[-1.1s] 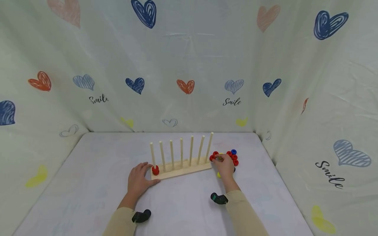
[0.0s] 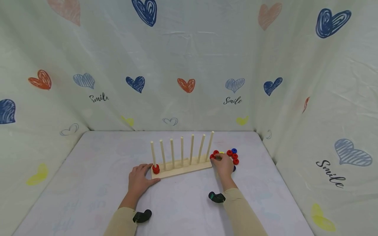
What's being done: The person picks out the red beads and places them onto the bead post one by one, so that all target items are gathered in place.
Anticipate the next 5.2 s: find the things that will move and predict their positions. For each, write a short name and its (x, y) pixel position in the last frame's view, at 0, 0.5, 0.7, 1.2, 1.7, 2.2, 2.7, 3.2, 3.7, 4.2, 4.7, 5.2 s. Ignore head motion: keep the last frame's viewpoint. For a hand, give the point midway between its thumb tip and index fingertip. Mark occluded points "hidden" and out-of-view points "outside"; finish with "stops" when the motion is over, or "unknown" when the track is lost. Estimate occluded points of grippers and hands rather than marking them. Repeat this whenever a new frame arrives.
red bead: (213, 157) (212, 156) (213, 156) (214, 155) (215, 153) (213, 152) (205, 152) (197, 149) (186, 146) (176, 143) (167, 142) (161, 141)
right hand: (212, 159) (212, 159) (212, 159) (213, 157) (214, 155) (212, 155) (204, 154) (195, 152) (185, 150) (175, 147) (167, 144) (160, 143)

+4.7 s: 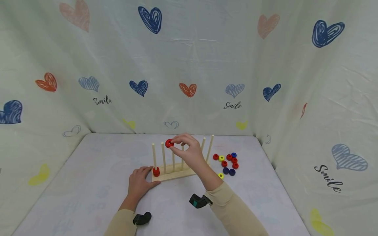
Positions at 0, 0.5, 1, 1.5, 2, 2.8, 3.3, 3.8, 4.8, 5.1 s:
red bead: (169, 144) (163, 143) (160, 143) (157, 142) (155, 142) stops
right hand: (168, 146) (161, 145) (157, 144) (154, 144) (153, 144) stops

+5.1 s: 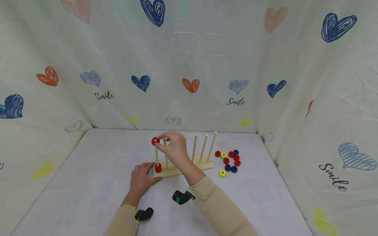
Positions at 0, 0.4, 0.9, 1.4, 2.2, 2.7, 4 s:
red bead: (155, 141) (155, 142) (155, 142) (158, 164) stops
right hand: (153, 142) (153, 142) (154, 142) (153, 142) (156, 141) (165, 140) (191, 147)

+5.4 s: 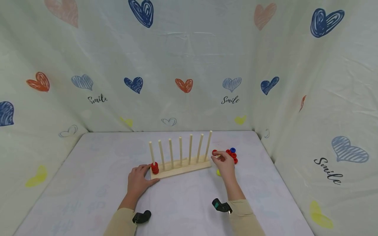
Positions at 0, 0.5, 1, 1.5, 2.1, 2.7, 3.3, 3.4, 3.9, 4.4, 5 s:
red bead: (223, 159) (223, 159) (223, 159) (223, 159) (223, 158) (223, 158) (224, 157) (224, 157) (222, 155) (218, 152) (211, 149)
right hand: (211, 156) (218, 159) (221, 160) (221, 160) (222, 160) (222, 160) (223, 159) (223, 158) (220, 157) (217, 153) (210, 150)

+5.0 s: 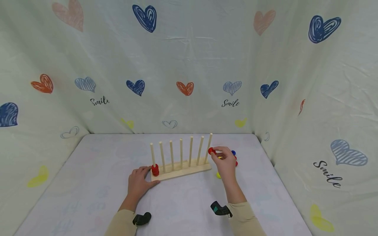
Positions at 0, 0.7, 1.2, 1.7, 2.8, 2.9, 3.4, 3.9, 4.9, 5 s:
red bead: (211, 151) (200, 148) (188, 146) (180, 143) (158, 142) (157, 142) (154, 143) (152, 144) (153, 155) (154, 165)
right hand: (210, 152) (198, 149) (186, 147) (177, 143) (153, 144) (152, 144) (149, 145) stops

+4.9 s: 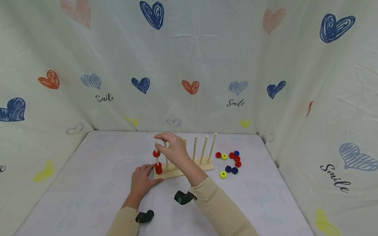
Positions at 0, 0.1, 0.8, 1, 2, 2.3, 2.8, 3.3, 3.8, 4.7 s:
red bead: (157, 153) (158, 163) stops
right hand: (152, 142) (152, 142) (156, 144) (160, 143) (184, 146) (189, 148) (195, 150) (202, 151) (206, 151) (211, 155)

